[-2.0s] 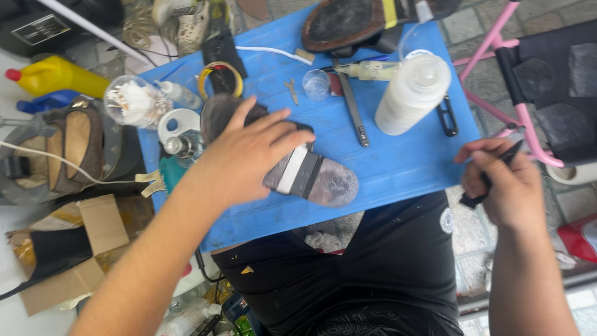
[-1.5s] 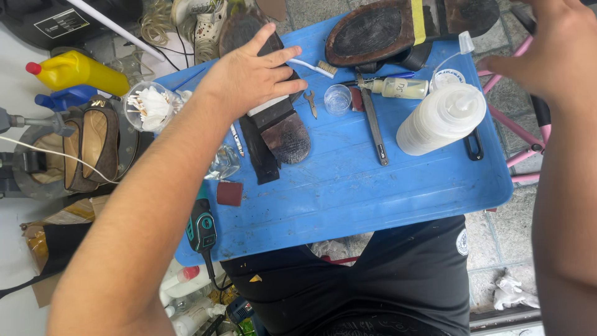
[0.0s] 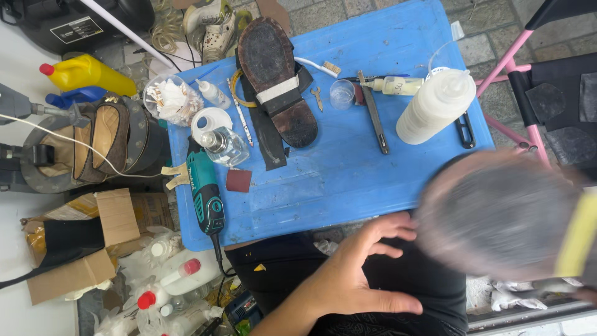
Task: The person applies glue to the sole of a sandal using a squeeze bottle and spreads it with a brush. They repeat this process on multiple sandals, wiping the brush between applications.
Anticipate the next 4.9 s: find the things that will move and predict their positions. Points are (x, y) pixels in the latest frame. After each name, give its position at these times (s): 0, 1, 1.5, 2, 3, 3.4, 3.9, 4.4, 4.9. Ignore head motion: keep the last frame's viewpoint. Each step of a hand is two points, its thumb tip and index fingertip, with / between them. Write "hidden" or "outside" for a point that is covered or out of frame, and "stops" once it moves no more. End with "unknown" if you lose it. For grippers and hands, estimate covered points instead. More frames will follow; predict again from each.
brown sandal with white tape: (276, 84) (276, 84) (283, 57) (288, 52) (401, 20) (399, 11) (366, 42) stops
brown sandal with yellow tape: (546, 224) (348, 192) (347, 186) (353, 192) (352, 192) (352, 192) (342, 196) (325, 188) (322, 193)
large white squeeze bottle: (434, 107) (434, 107) (434, 107) (434, 107) (434, 107) (434, 107) (434, 107) (434, 107) (452, 110)
black glue brush: hidden (548, 155) (428, 212) (412, 245) (448, 219) (449, 214) (380, 180) (417, 190) (421, 169)
left hand: (406, 301)/(401, 222) (336, 182)/(316, 183) (315, 82)/(246, 54) (317, 81)/(256, 30) (354, 57)/outside (355, 27)/outside (307, 178)/(290, 158) (301, 175)/(281, 151) (297, 154)/(277, 132)
right hand: (495, 215)/(541, 162) (510, 137)/(516, 133) (407, 216)/(420, 199) (379, 248)/(383, 223) (414, 222)/(410, 205) (417, 213)/(411, 201) (364, 190)/(366, 161) (417, 167)/(393, 161) (479, 126)/(407, 114)

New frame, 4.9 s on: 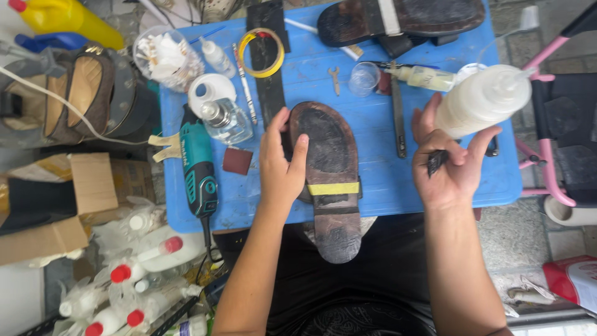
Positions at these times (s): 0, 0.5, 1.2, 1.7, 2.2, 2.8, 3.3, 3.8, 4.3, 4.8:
brown sandal with yellow tape: (329, 180) (337, 174) stops
large white squeeze bottle: (480, 101) (457, 88) (409, 69) (417, 70) (432, 85) (445, 114) (450, 146) (433, 177) (432, 127) (512, 84)
black glue brush: (437, 161) (456, 130) (426, 104) (433, 107) (446, 121) (462, 148) (467, 177) (448, 213) (425, 171) (469, 153)
left hand: (307, 137)/(285, 110) (307, 148)/(285, 118) (306, 147)/(285, 118) (306, 146)/(285, 119) (306, 146)/(287, 122) (305, 146)/(287, 135) (304, 146)/(288, 139) (305, 146)/(289, 142) (302, 143)/(286, 130) (373, 171)/(298, 118)
right hand: (507, 120)/(429, 102) (471, 105)/(451, 93) (390, 89)/(402, 74) (398, 89)/(414, 71) (412, 104)/(429, 81) (425, 129)/(439, 112) (430, 159)/(454, 125) (406, 191)/(446, 150) (455, 136)/(421, 133) (533, 98)/(476, 88)

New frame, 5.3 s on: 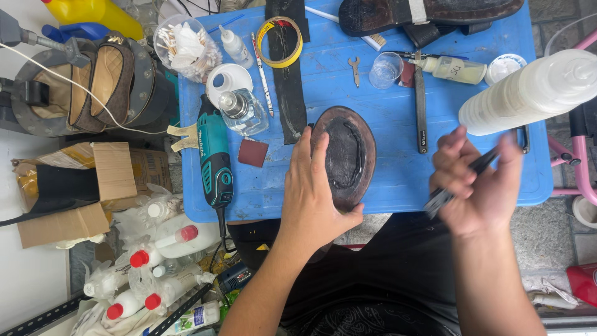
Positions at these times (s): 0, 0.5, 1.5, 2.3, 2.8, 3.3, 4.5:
black glue brush: (466, 177) (428, 106) (404, 105) (430, 112) (416, 131) (439, 132) (442, 133)
left hand: (362, 207)/(321, 132) (369, 207)/(322, 139) (368, 205)/(319, 140) (371, 201)/(318, 141) (374, 195)/(316, 140) (376, 186)/(311, 137) (328, 126)/(308, 95)
right hand: (524, 131)/(467, 133) (411, 105)/(417, 101) (391, 109)/(401, 105) (404, 115)/(414, 114) (400, 130)/(408, 128) (410, 131)/(421, 132) (425, 130)/(431, 132)

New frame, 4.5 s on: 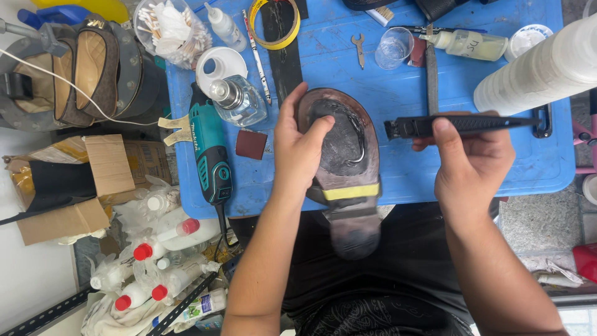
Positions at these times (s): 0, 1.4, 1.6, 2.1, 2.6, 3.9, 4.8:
brown sandal with yellow tape: (345, 171) (369, 150) (363, 156) (364, 159) (361, 157) (361, 159) (345, 150)
black glue brush: (459, 125) (429, 99) (403, 94) (382, 92) (426, 106) (413, 124) (364, 154)
left hand: (331, 118)/(308, 83) (310, 153)/(274, 126) (309, 159)/(267, 128) (311, 165)/(268, 125) (309, 164)/(271, 123) (309, 162)/(270, 125) (331, 185)/(248, 122)
right hand: (439, 122)/(445, 125) (407, 106)/(417, 99) (384, 108)/(388, 99) (372, 99)/(379, 93) (399, 111)/(409, 107) (387, 137)/(394, 127) (341, 157)/(346, 143)

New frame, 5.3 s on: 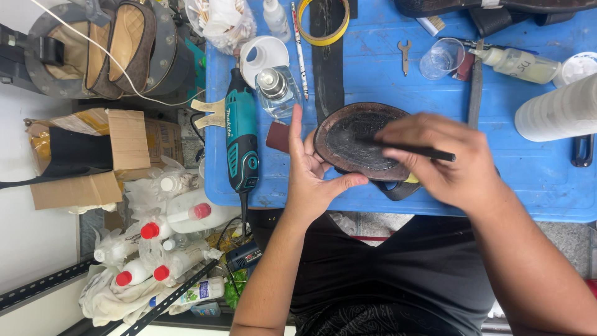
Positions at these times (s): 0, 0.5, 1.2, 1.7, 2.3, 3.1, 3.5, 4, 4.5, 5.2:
brown sandal with yellow tape: (387, 147) (403, 149) (408, 154) (409, 150) (391, 168) (382, 162) (394, 158) (387, 162) (383, 161) (389, 164)
large white squeeze bottle: (562, 110) (562, 110) (562, 110) (562, 110) (562, 110) outside (566, 149) (514, 168) (486, 164) (545, 161)
black glue brush: (410, 148) (483, 161) (535, 205) (471, 207) (538, 190) (563, 168) (576, 202) (542, 209) (509, 204) (570, 205)
left hand: (367, 179)/(295, 106) (361, 189)/(305, 98) (368, 192)/(428, 106) (387, 197)/(409, 91) (430, 133)/(387, 76) (418, 86)/(394, 72) (366, 76)/(345, 66) (343, 111)/(339, 83) (338, 105)/(336, 85) (337, 106)/(336, 84)
right hand: (385, 153)/(387, 141) (462, 167)/(461, 154) (537, 207)/(543, 189) (474, 188)/(450, 172) outside/(574, 162) outside outside/(577, 157) (498, 192)/(517, 148) (463, 187)/(494, 138) (517, 177)/(550, 137)

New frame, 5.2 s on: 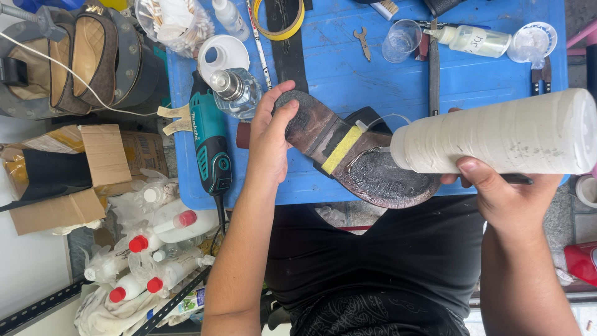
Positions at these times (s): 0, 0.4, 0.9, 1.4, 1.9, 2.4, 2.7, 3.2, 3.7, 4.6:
brown sandal with yellow tape: (353, 156) (355, 154) (353, 155) (354, 156) (351, 163) stops
large white squeeze bottle: (494, 137) (521, 155) (541, 194) (512, 149) (547, 71) (521, 79) stops
black glue brush: (513, 178) (550, 198) (565, 234) (490, 199) (498, 151) (478, 159) (423, 176) (411, 212) (398, 150) (395, 148)
left hand: (294, 104)/(293, 83) (292, 104)/(291, 83) (290, 106)/(291, 84) (313, 152)/(278, 92) (314, 182)/(276, 105) (317, 192)/(277, 122) (322, 193)/(278, 122) (323, 193)/(258, 124) stops
right hand: (464, 156)/(491, 114) (498, 171)/(536, 130) (519, 205)/(535, 170) (576, 153)/(511, 140) (567, 78)/(485, 89) (502, 156)/(479, 144) (405, 178)/(411, 156) (391, 206)/(386, 187) (384, 168)/(392, 158) (378, 167)/(382, 154)

